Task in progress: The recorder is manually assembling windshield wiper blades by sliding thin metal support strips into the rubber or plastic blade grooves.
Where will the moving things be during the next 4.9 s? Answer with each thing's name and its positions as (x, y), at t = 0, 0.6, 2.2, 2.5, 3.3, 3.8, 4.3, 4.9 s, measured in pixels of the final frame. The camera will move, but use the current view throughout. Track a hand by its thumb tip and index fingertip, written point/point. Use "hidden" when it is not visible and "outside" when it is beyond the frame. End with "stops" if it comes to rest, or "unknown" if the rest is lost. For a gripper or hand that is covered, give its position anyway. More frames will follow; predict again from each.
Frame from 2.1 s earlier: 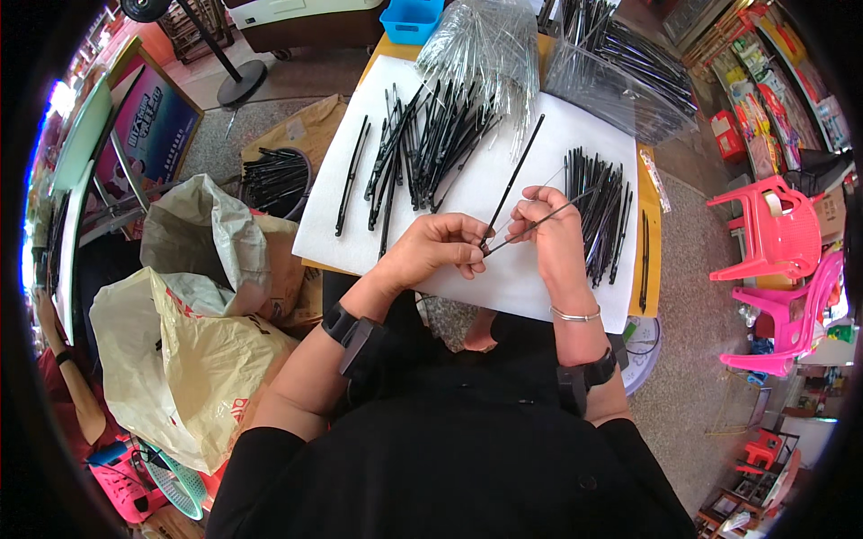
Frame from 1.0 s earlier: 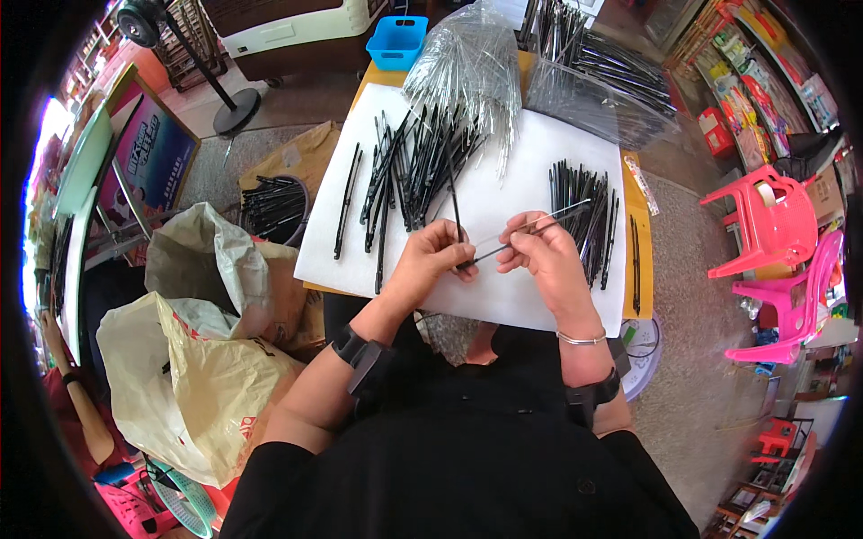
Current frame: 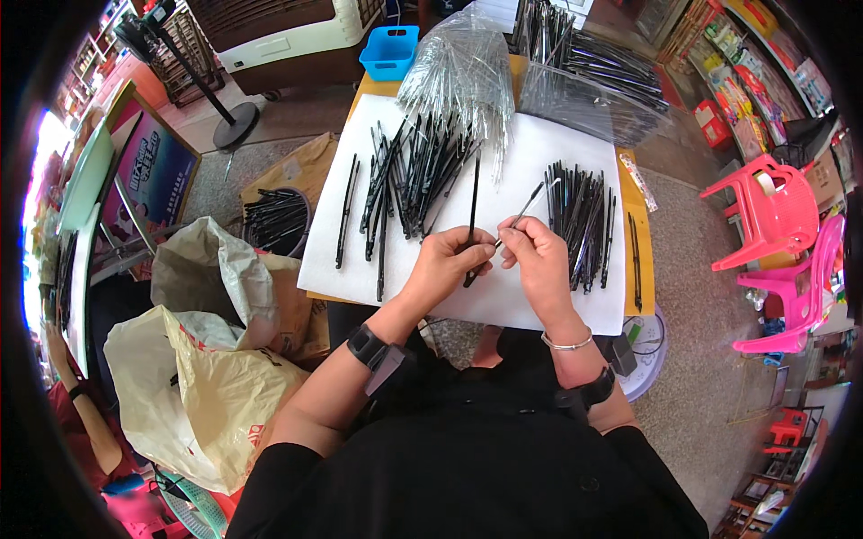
black hinged rib: (383, 249) (383, 249) (390, 254) (399, 243) (484, 195) (464, 182) (458, 183) (470, 195)
thin metal wire: (520, 216) (499, 216) hidden hidden hidden hidden hidden hidden
left hand: (489, 248)/(491, 247) (485, 242)/(487, 244) (385, 282)/(380, 272) (401, 270)/(394, 259) (466, 234)/(468, 231) (462, 227)/(464, 222) (457, 225)/(460, 219) (462, 235)/(469, 221)
right hand: (506, 231)/(500, 233) (497, 228)/(494, 213) (485, 234)/(484, 231) (473, 236)/(477, 232) (490, 203)/(486, 203) (493, 168)/(504, 176) (506, 260)/(506, 263) (517, 266)/(507, 257)

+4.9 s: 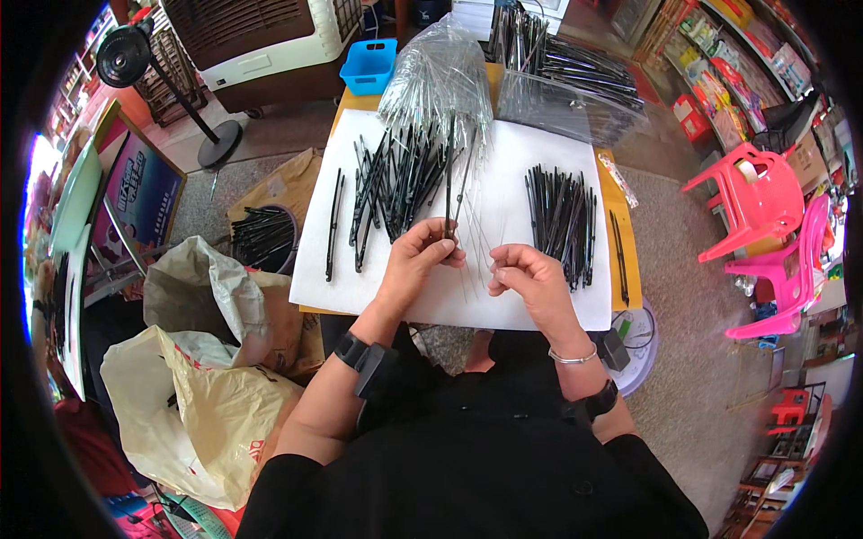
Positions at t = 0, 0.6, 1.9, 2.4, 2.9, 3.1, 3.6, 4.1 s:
black hinged rib: (453, 202) (452, 212) (483, 234) (484, 248) (483, 247) (483, 248) (462, 253) (458, 249)
thin metal wire: (485, 252) (521, 241) (514, 233) (510, 225) (507, 232) (507, 233) (499, 231) (495, 232)
left hand: (448, 242)/(454, 228) (450, 242)/(456, 231) (466, 267)/(478, 250) (467, 272)/(479, 252) (465, 271)/(477, 249) (467, 272)/(478, 251) (458, 250)/(450, 248) (456, 255)/(460, 252)
right hand: (503, 269)/(493, 260) (544, 227)/(542, 222) (511, 230)/(506, 227) (506, 228)/(500, 225) (504, 227)/(496, 226) (504, 227)/(497, 227) (501, 236)/(495, 224) (498, 238)/(491, 230)

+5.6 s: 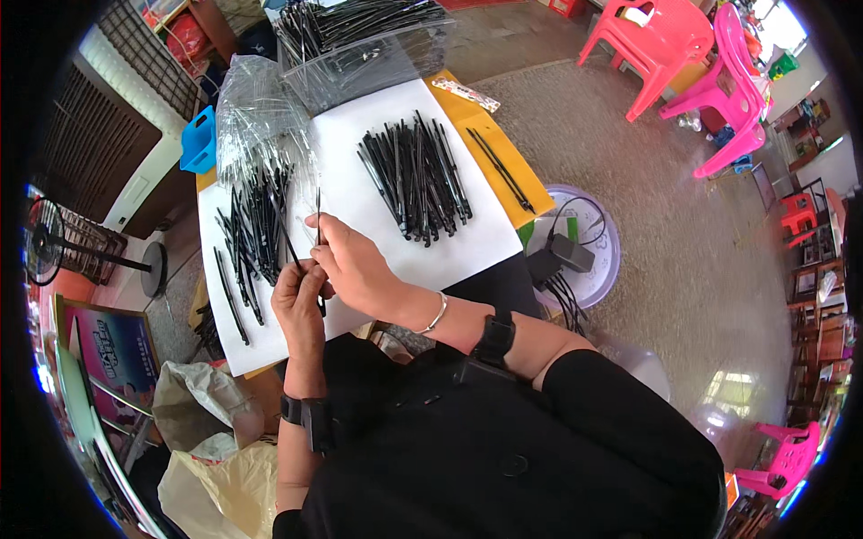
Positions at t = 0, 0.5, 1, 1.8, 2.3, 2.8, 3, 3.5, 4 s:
black hinged rib: (310, 259) (311, 257) (339, 225) hidden hidden hidden hidden hidden hidden
black hinged rib: hidden hidden hidden hidden hidden hidden hidden (268, 270) (250, 288)
left hand: (315, 266)/(320, 268) (323, 267)/(326, 264) (349, 269)/(353, 263) (326, 276)/(326, 268) (272, 273)/(266, 266) (264, 253)/(255, 239) (258, 275)/(250, 263) (255, 259)/(243, 253) (244, 286)/(244, 278)
right hand: (321, 246)/(314, 222) (325, 242)/(320, 219) (337, 232)/(343, 212) (353, 224)/(356, 215) (346, 237)/(345, 227) (339, 238)/(342, 236) stops

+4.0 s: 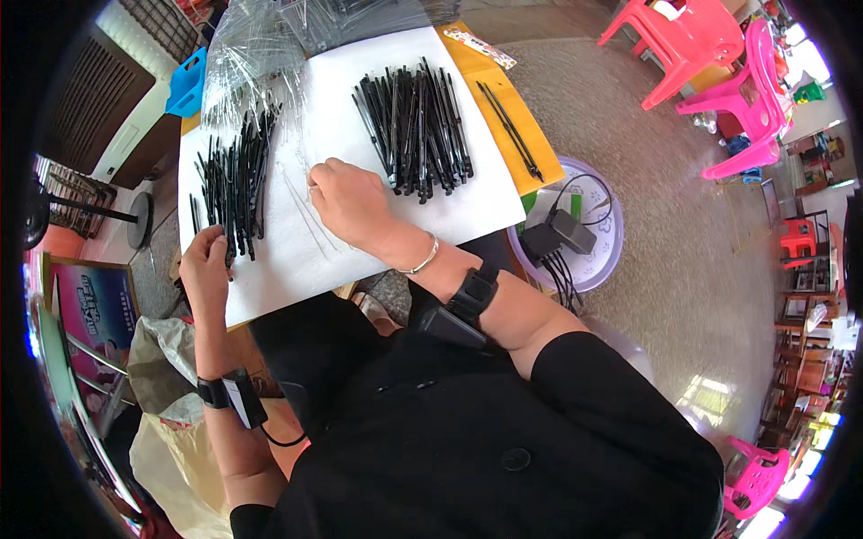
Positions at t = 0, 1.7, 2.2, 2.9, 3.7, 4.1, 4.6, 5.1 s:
black hinged rib: (224, 240) (307, 214) (262, 217) (249, 223) (303, 199) (307, 201) (309, 202) (301, 214)
thin metal wire: hidden hidden hidden hidden (312, 174) (321, 151) (316, 152) (318, 168)
left hand: (217, 237)/(218, 228) (297, 228)/(310, 219) (253, 225)/(259, 205) (246, 234)/(247, 219) (297, 219)/(300, 202) (300, 224)/(300, 206) (302, 229)/(302, 211) (289, 227)/(286, 219)
right hand: (318, 187)/(320, 187) (308, 208)/(313, 208) (276, 150)/(273, 147) (239, 130)/(243, 128) (320, 156)/(317, 152) (317, 163)/(314, 158) (314, 167)/(311, 166) (328, 154)/(325, 151)

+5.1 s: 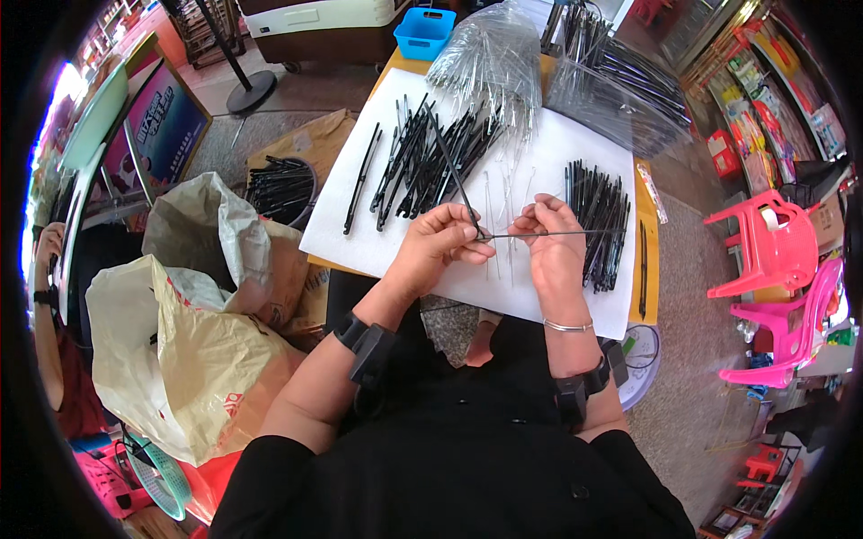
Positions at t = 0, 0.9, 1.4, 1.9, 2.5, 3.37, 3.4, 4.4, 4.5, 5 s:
black hinged rib: (480, 226) (475, 223) (499, 235) (490, 217) (495, 210) (500, 219) (500, 219) (505, 224) (503, 225) (494, 220)
thin metal wire: (523, 205) (530, 186) (533, 201) (531, 204) (530, 200) (520, 195) (520, 195) (522, 203) stops
left hand: (472, 231)/(473, 222) (474, 241)/(480, 231) (483, 247)/(494, 237) (484, 230)/(489, 214) (484, 235)/(492, 218) (484, 240)/(492, 223) (483, 240)/(492, 223) (485, 249)/(497, 233) (482, 250)/(497, 235) (478, 240)/(488, 219)
right hand: (541, 202)/(536, 197) (512, 196)/(510, 189) (533, 191)/(529, 187) (542, 199)/(536, 194) (525, 202)/(521, 199) (519, 200)/(512, 198) (519, 200)/(513, 198) (520, 206)/(515, 205) (517, 207)/(511, 206) (523, 201)/(517, 200)

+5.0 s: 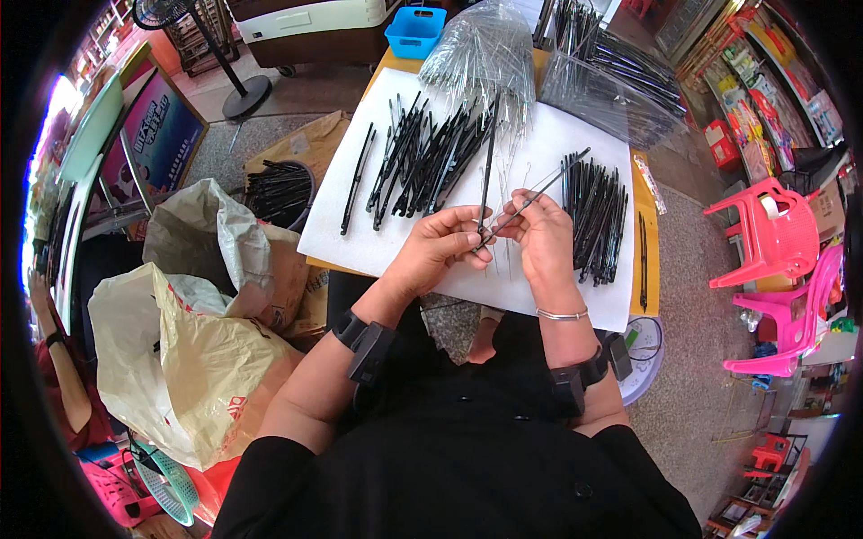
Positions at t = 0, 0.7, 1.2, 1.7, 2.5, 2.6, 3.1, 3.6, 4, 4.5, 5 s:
black hinged rib: (491, 216) (491, 228) (463, 227) (471, 245) (481, 238) (482, 238) (481, 235) (542, 211) (612, 227) hidden hidden
thin metal wire: (523, 194) (509, 209) (502, 208) (498, 219) (531, 199) (530, 200) hidden hidden hidden hidden hidden
left hand: (475, 237)/(485, 215) (477, 240)/(489, 221) (464, 217)/(460, 217) (480, 243)/(480, 244) (501, 236)/(504, 233) (501, 235)/(505, 232) (499, 234)/(502, 232) (500, 242)/(504, 228) (467, 209)/(474, 208) (481, 218)/(487, 218) (404, 195)/(394, 191)
right hand: (520, 196)/(514, 195) (519, 193)/(513, 191) (519, 228)/(510, 205) (517, 227)/(506, 224) (519, 220)/(515, 214) (519, 218)/(514, 208) (512, 212)/(508, 202) (545, 210)/(550, 198) (610, 208)/(616, 208) (523, 197)/(529, 191) (526, 211)/(519, 208)

